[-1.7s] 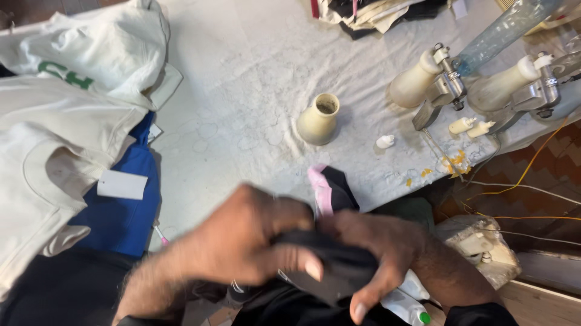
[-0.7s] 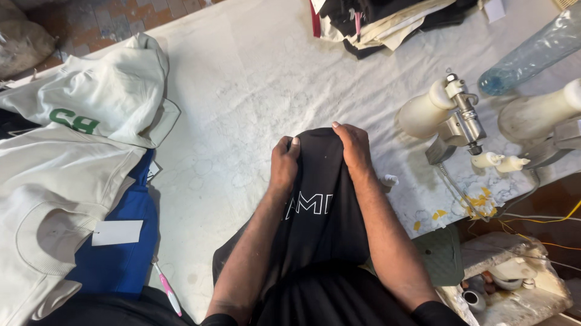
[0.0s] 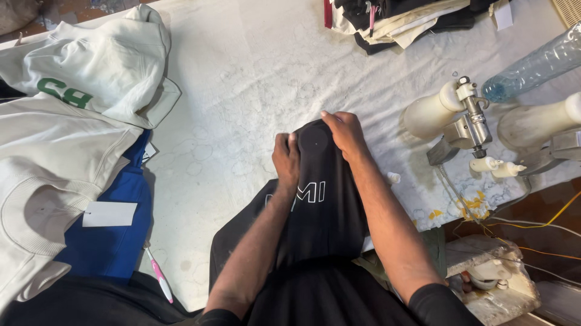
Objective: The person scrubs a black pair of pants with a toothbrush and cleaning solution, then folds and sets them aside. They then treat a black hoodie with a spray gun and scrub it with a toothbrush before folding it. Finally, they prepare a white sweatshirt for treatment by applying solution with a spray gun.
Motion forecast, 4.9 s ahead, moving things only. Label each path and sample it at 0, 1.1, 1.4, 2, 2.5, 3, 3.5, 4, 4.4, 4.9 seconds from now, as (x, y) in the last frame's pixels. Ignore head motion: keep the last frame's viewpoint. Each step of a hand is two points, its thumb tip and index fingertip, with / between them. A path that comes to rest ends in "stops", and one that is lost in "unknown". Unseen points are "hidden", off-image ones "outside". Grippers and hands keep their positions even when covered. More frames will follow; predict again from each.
black hoodie with pink stripes: (304, 204) (311, 210) (308, 214) (302, 222) (304, 223) (305, 223) (307, 210) (308, 203) (309, 203) (290, 228)
metal spray gun with cream tank: (451, 118) (450, 115) (457, 124) (399, 267) (401, 270) (405, 267) (460, 146) (437, 116) stops
left hand: (291, 130)/(290, 134) (334, 141)/(310, 122) unknown
right hand: (320, 110)/(328, 127) (435, 131)/(450, 118) (442, 141)/(462, 129) (396, 298)/(408, 279) (395, 302)/(410, 286) (407, 296)/(410, 283) (444, 162)/(450, 160) (416, 156)/(437, 145) (310, 143)/(327, 106) (352, 193)/(363, 160)

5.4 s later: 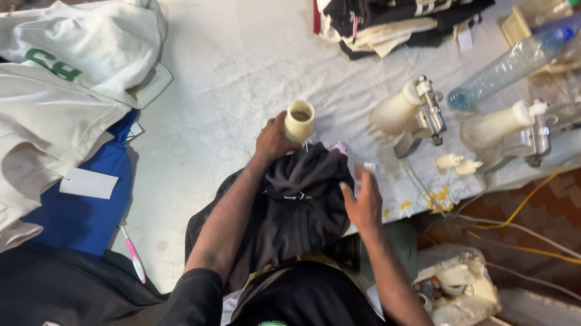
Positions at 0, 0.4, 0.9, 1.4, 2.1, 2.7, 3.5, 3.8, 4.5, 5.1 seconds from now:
black hoodie with pink stripes: (286, 208) (278, 217) (276, 227) (269, 233) (275, 324) outside (243, 234) (241, 200) (242, 198) (217, 228)
cream open-necked plastic bottle: (297, 124) (304, 114) stops
left hand: (305, 146)/(287, 108) (281, 169)/(272, 151) (204, 215)/(209, 212) (213, 261)/(217, 238) outside/(165, 315) outside (92, 200)/(57, 190) (168, 267)/(158, 265) (159, 250)/(152, 258) outside/(80, 317)
right hand: (341, 187)/(351, 172) (340, 230)/(335, 211) (369, 225)/(369, 219) (341, 252)/(341, 245) outside outside (309, 116)/(310, 105) (335, 223)/(337, 219) (186, 187)/(183, 173) (243, 151)/(247, 153)

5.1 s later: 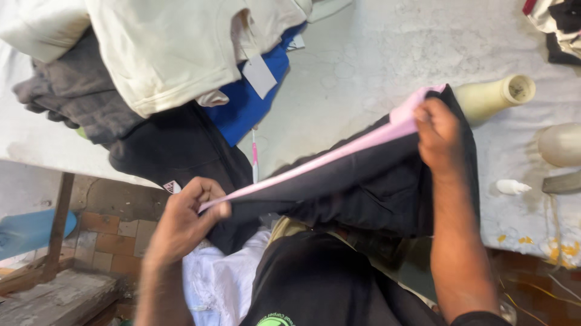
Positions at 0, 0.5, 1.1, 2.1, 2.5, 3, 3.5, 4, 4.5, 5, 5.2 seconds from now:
black hoodie with pink stripes: (363, 177) (370, 189) (376, 190) (372, 187) (362, 192) (358, 186) (367, 185) (373, 183) (382, 164) (380, 172) (377, 164)
small white sticker: (292, 132) (292, 132) (356, 174) (357, 191) (481, 259) hidden hidden hidden hidden hidden hidden
left hand: (226, 207)/(223, 196) (249, 140)/(231, 133) (324, 167)/(331, 156) (336, 163)/(346, 152) (333, 162)/(341, 151) (329, 158)/(336, 152) (320, 152)/(330, 141) (288, 118)/(281, 115) (329, 63)/(336, 36) (355, 163)/(364, 147) (349, 165)/(363, 155)
right hand: (419, 112)/(416, 115) (418, 170)/(420, 165) (357, 178)/(360, 168) (355, 196)/(360, 194) (469, 261)/(477, 262) (559, 262)/outside (562, 265)/outside (415, 177)/(432, 158) (434, 155)/(448, 148) (466, 194)/(479, 194) (502, 183)/(536, 184)

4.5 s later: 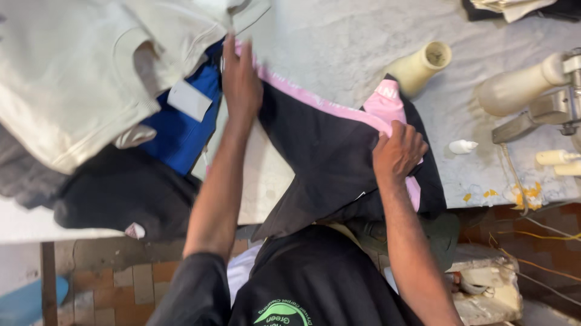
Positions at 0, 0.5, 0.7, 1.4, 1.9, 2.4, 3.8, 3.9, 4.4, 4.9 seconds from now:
small white dropper bottle: (462, 147) (462, 147) (464, 148) (330, 154) (327, 158) (332, 149) (471, 153) (470, 153) (472, 157) (479, 159)
pink and white toothbrush: (206, 163) (206, 163) (206, 163) (206, 163) (206, 163) (206, 163) (211, 172) (212, 175) (262, 180) (306, 159)
left hand: (255, 71)/(252, 44) (311, 159)/(315, 142) (306, 162)/(317, 150) (295, 158)/(284, 145) (296, 158)/(285, 147) (295, 158)/(284, 147) (225, 182)/(208, 175) (217, 185)/(202, 184) (244, 193)/(245, 186) (286, 166)/(284, 170)
right hand: (380, 134)/(389, 124) (417, 163)/(427, 160) (451, 144)/(480, 137) (325, 156)/(332, 144) (325, 157)/(330, 147) (327, 150)/(332, 140) (461, 149)/(477, 143) (459, 149)/(474, 145) (459, 154)/(477, 150) (339, 158)/(344, 136)

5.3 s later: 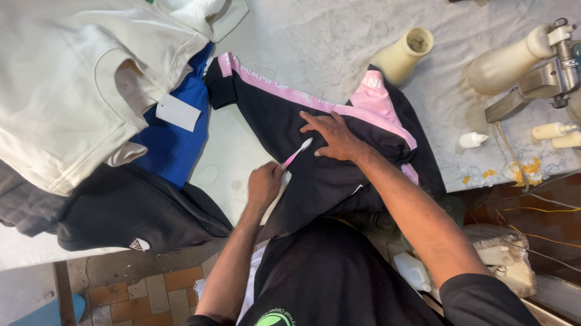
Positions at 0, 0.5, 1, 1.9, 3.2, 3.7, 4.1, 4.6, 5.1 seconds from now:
black hoodie with pink stripes: (336, 154) (336, 154) (336, 154) (336, 154) (336, 154) (341, 155) (301, 156) (313, 151) (290, 144)
pink and white toothbrush: (292, 158) (302, 144) (295, 142) (303, 155) hidden (217, 180) stops
left hand: (285, 163)/(283, 168) (289, 154)/(285, 161) (287, 153)/(284, 160) (285, 155)/(276, 161) (220, 114)/(210, 107) (185, 38)/(177, 46) unknown
right hand: (317, 156)/(303, 112) (318, 156)/(304, 107) (316, 156)/(305, 105) (322, 158)/(343, 114) (287, 212)/(283, 202) (399, 206)/(403, 200) (411, 201)/(443, 196) (433, 203)/(435, 199) (369, 213)/(361, 203)

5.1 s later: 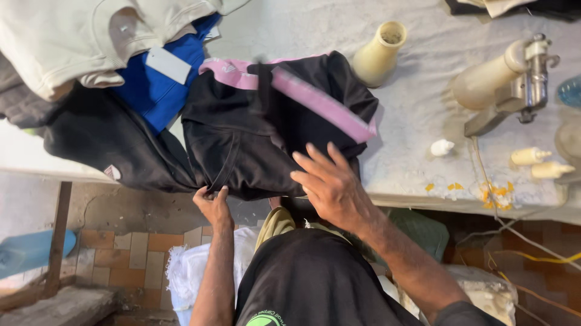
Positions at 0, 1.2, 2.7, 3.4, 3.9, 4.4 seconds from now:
black hoodie with pink stripes: (277, 127) (306, 195) (301, 166) outside outside outside
left hand: (225, 185)/(207, 185) (179, 230)/(173, 206) (192, 130)/(206, 134) outside (267, 116)/(266, 111) (144, 91)/(135, 88)
right hand: (308, 186)/(301, 173) (445, 235)/(444, 211) (435, 180)/(434, 165) outside outside (508, 97)/(512, 78)

